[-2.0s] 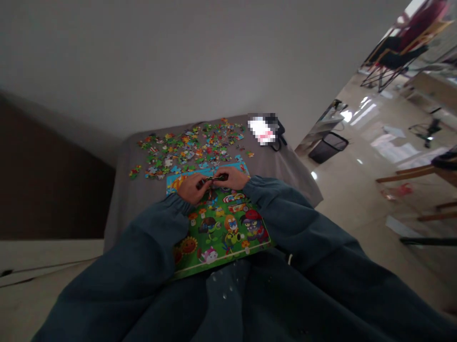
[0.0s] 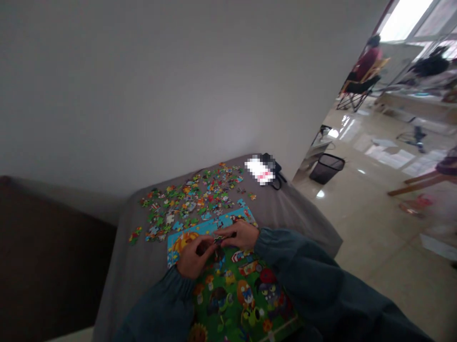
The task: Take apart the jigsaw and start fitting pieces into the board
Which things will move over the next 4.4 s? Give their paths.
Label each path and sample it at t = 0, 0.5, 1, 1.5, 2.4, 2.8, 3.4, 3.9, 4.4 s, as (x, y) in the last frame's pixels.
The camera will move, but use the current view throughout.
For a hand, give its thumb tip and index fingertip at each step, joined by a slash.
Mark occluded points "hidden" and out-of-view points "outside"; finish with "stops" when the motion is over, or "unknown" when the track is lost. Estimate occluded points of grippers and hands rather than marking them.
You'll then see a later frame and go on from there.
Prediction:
left hand: (217, 244)/(215, 242) (201, 254)/(201, 240) unknown
right hand: (222, 247)/(212, 233) (223, 245)/(217, 233) (222, 246)/(216, 235) (223, 249)/(216, 227) (221, 248)/(214, 228) (220, 251)/(210, 232) (219, 251)/(210, 235) (219, 251)/(211, 243) (222, 241)/(216, 220)

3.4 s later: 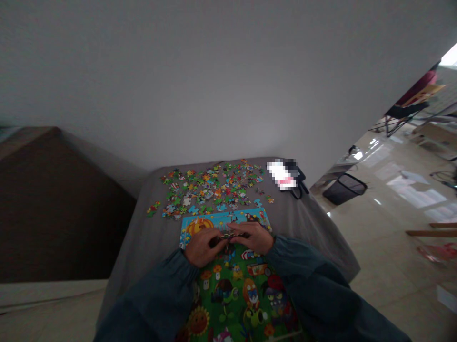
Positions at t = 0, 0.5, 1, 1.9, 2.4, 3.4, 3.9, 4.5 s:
small multicolored jigsaw piece: (228, 236) (226, 235) (229, 233) (235, 226) (235, 225) (234, 227) (236, 230) (242, 228)
left hand: (227, 240)/(221, 245) (227, 239)/(221, 245) (220, 233)/(221, 230) (175, 187)/(172, 184) (174, 199)/(171, 195) (222, 236)/(223, 226) (236, 240)/(236, 230) (237, 255)/(244, 237)
right hand: (231, 242)/(224, 225) (231, 243)/(224, 233) (234, 234)/(231, 213) (236, 229)/(232, 223) (236, 228)/(232, 226) (242, 228)/(233, 215) (238, 234)/(233, 226) (243, 228)/(243, 228)

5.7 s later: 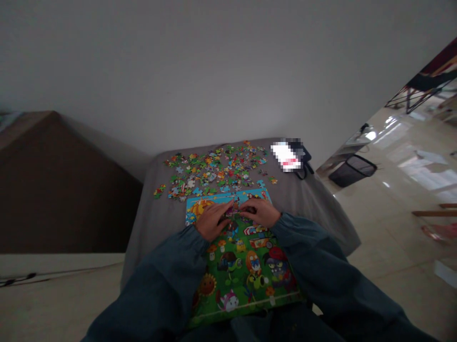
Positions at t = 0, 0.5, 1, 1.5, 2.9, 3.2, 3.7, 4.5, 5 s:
left hand: (230, 220)/(234, 201) (230, 219)/(236, 213) (232, 223)/(237, 219) (234, 223)/(239, 219) (234, 222)/(237, 219) (233, 222)/(236, 220) (230, 217)/(234, 211) (203, 242)/(202, 228) (213, 238)/(213, 224)
right hand: (239, 214)/(238, 211) (240, 222)/(235, 211) (249, 214)/(244, 208) (242, 215)/(235, 209) (242, 213)/(235, 214) (242, 215)/(237, 217) (240, 217)/(236, 215) (244, 210)/(239, 205) (245, 210)/(240, 206)

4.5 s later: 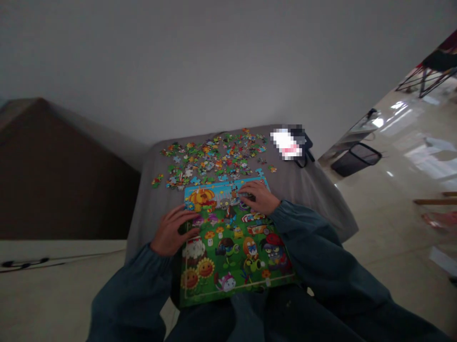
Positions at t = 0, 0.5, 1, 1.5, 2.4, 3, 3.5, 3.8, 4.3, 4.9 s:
left hand: (201, 229)/(200, 216) (210, 225)/(211, 212) (206, 220)/(206, 208) (209, 222)/(209, 209) (211, 225)/(210, 209) (210, 227)/(211, 213) (211, 229)/(211, 215) (211, 229)/(211, 215) (208, 228)/(209, 214) (177, 166)/(178, 158)

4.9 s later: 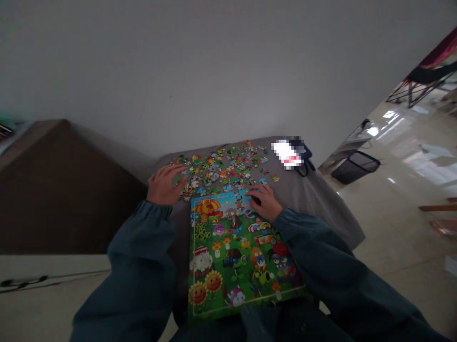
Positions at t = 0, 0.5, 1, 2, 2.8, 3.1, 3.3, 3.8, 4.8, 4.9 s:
white and brown patterned jigsaw piece: (195, 183) (195, 183) (195, 183) (194, 183) (238, 206) (240, 203) (239, 204) (238, 206) (236, 205) (232, 202)
left hand: (185, 177)/(186, 169) (190, 186)/(188, 180) (189, 185)/(187, 182) (196, 186)/(195, 180) (240, 205)/(240, 208) (238, 199)/(239, 200) (238, 198)/(237, 201) (239, 199)/(236, 202) (241, 209)/(239, 203) (237, 206)/(236, 200)
right hand: (251, 200)/(245, 196) (250, 200)/(245, 198) (250, 200)/(244, 199) (250, 200)/(245, 199) (240, 209)/(241, 213) (241, 205)/(243, 211) (241, 207)/(241, 212) (240, 211)/(239, 214) (240, 210)/(242, 214) (242, 207)/(243, 213)

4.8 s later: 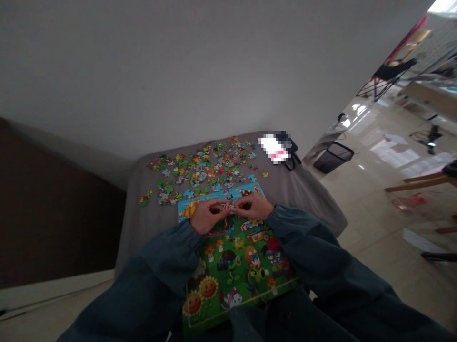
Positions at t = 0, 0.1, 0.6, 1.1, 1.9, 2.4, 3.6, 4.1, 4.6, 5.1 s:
white and brown patterned jigsaw piece: (227, 206) (223, 203) (179, 186) (162, 184) (155, 183) (148, 181) (155, 182) (155, 182) (151, 181) (149, 181)
left hand: (233, 211)/(231, 204) (228, 208)/(226, 201) (186, 189)/(180, 186) (168, 186)/(161, 179) (161, 186)/(156, 180) (153, 183)/(149, 178) (161, 184)/(157, 180) (159, 185)/(154, 179) (156, 184)/(151, 179) (155, 183)/(150, 179)
right hand: (232, 211)/(234, 214) (234, 207)/(235, 213) (235, 201)/(231, 190) (236, 200)/(229, 191) (205, 190)/(207, 189) (206, 192)/(207, 179) (197, 186)/(196, 182) (203, 174)/(200, 161) (183, 170)/(183, 162) (192, 171)/(188, 163)

